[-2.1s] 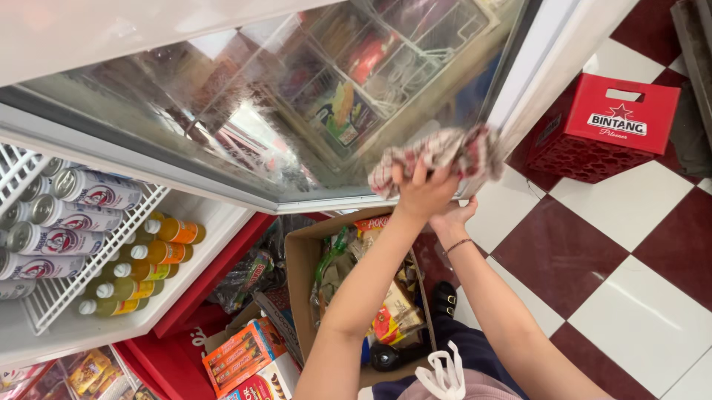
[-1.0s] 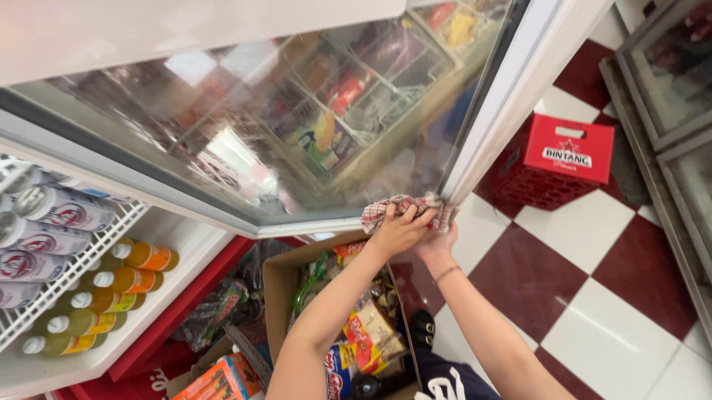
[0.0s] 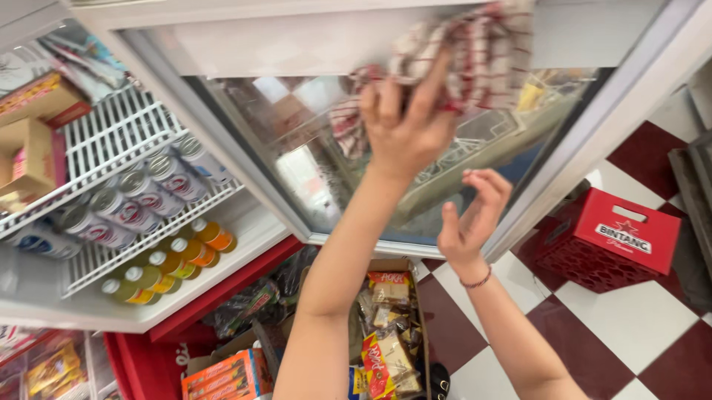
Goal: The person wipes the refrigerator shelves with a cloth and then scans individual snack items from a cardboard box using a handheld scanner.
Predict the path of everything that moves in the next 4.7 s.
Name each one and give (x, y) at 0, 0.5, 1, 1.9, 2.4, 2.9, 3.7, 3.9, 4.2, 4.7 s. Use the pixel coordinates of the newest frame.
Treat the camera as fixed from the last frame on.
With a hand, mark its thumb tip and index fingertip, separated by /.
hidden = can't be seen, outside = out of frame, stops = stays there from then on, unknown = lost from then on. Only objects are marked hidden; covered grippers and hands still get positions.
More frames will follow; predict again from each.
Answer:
red and white checkered cloth: (451, 67) (418, 65) (270, 78) (426, 227) (447, 183) (423, 263) (454, 278) (415, 290) (377, 351) (376, 376)
olive green cloth: (359, 325) (359, 325) (359, 325) (359, 325) (359, 325) (359, 325) (359, 325) (359, 325) (359, 325) (310, 342)
left hand: (443, 93)/(440, 101) (428, 98)/(419, 101) (319, 99)/(281, 80) (427, 241)/(429, 233) (459, 200)/(446, 192) (428, 277)/(423, 275) (456, 297)/(458, 292) (416, 289)/(413, 281) (357, 350)/(345, 333) (347, 358)/(340, 349)
right hand: (449, 199)/(471, 176) (425, 146)/(455, 101) (419, 152)/(440, 109) (439, 283)/(441, 266) (442, 297)/(444, 283) (455, 316)/(453, 301) (456, 324)/(447, 318) (440, 315)/(413, 312) (388, 352)/(388, 344) (382, 380)/(385, 365)

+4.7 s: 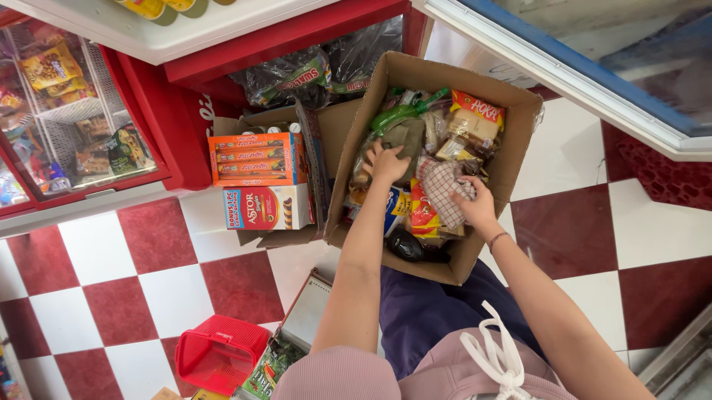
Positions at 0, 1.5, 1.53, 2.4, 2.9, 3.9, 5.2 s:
red and white checkered cloth: (445, 189) (481, 170) stops
left hand: (410, 160)/(402, 146) outside outside outside outside unknown

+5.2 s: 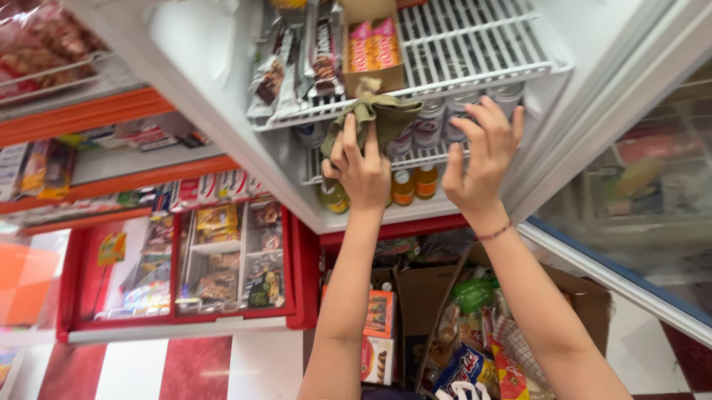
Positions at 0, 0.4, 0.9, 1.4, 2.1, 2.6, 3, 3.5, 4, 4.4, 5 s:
olive green cloth: (373, 120) (298, 150) (341, 168) (335, 172) (329, 183) (371, 183) (376, 180) (430, 171) (495, 172) (488, 181) (645, 143)
left hand: (368, 151)/(370, 123) (308, 176)/(289, 150) (356, 192)/(340, 168) (340, 187)/(330, 168) (327, 207)/(324, 182) (368, 198)/(369, 184) (379, 188)/(378, 179) (417, 189)/(429, 168) (499, 182)/(513, 160) (487, 192)/(486, 186) (614, 179)/(630, 141)
right hand: (458, 142)/(458, 123) (415, 168)/(412, 149) (427, 171)/(424, 160) (421, 165)/(420, 161) (419, 168)/(419, 167) (416, 163)/(415, 161) (424, 166)/(422, 162) (509, 180)/(508, 166) (546, 199)/(548, 187) (554, 207)/(557, 195) (579, 231)/(587, 217)

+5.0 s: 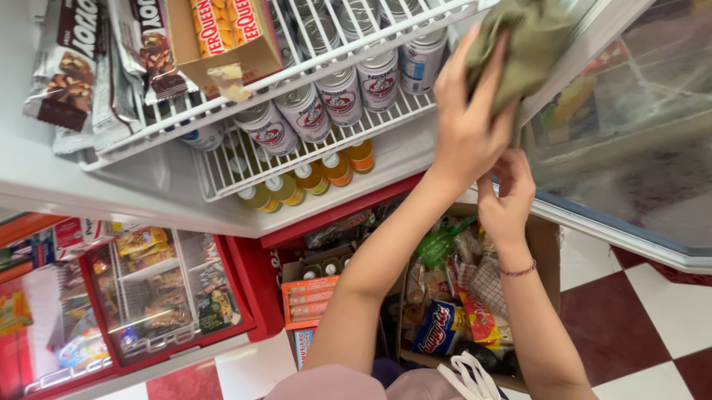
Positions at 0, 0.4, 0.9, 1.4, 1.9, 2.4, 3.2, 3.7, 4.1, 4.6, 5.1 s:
olive green cloth: (517, 50) (490, 105) (488, 97) (508, 97) (519, 65) (489, 119) (424, 158) (417, 159) (390, 172) (343, 204) (306, 219)
left hand: (497, 102)/(498, 52) (483, 128)/(494, 95) (476, 117)/(488, 98) (501, 119)/(507, 103) (508, 104)/(519, 65) (494, 139)/(492, 108) (419, 173)/(415, 155) (414, 172)/(410, 153) (387, 184)/(382, 164) (344, 224)/(334, 197) (304, 235)/(297, 212)
right hand: (481, 168)/(484, 150) (497, 196)/(499, 182) (488, 198)/(490, 184) (480, 203)/(481, 190) (465, 213)/(464, 199) (460, 219)/(460, 208) (461, 225)/(459, 216) (437, 212)/(432, 201) (409, 185)/(401, 162) (386, 207)/(371, 180) (371, 220)/(359, 190)

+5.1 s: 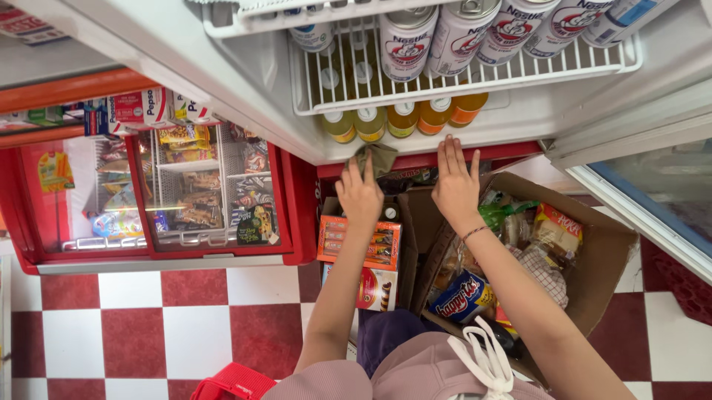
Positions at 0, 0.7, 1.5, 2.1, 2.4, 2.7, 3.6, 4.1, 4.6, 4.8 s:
olive green cloth: (375, 160) (324, 168) (194, 39) (191, 45) outside (178, 76) (171, 50) (240, 102) (259, 118) (246, 120)
left hand: (368, 177)/(367, 150) (323, 188)/(316, 165) (232, 41)/(155, 19) (229, 58)/(170, 29) outside (209, 79)/(161, 52) (208, 59)/(138, 34) (246, 111)/(242, 108) (272, 135)/(267, 128) (255, 122)/(238, 106)
right hand: (445, 178)/(444, 141) (408, 186)/(409, 148) (357, 233)/(354, 197) (298, 60)/(256, 2) (275, 53)/outside (268, 55)/outside (268, 56)/outside (263, 47)/outside (276, 51)/outside (275, 59)/outside

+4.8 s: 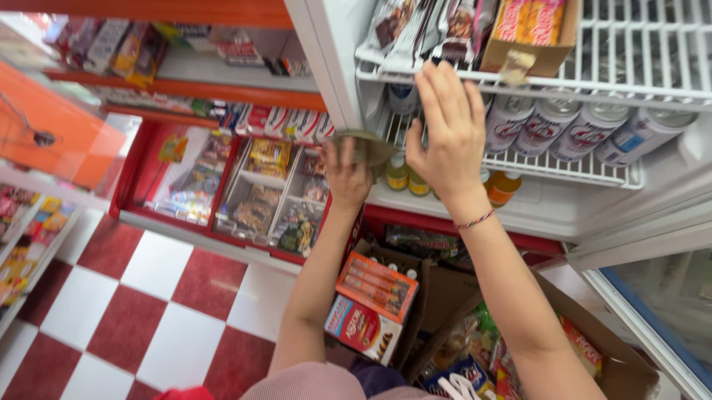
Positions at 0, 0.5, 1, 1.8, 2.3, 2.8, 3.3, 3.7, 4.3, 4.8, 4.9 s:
olive green cloth: (362, 150) outside outside outside outside outside outside outside (650, 230) (536, 346) (525, 343)
left hand: (366, 153)/(361, 139) outside outside outside outside outside outside outside (619, 268)/(661, 267) (526, 337)/(535, 313) (507, 361)/(522, 319)
right hand: (421, 122)/(421, 72) (418, 122)/(420, 75) (538, 78)/(581, 4) outside outside outside outside outside (669, 326)/(705, 309) (548, 351)/(544, 342) (525, 350)/(525, 343)

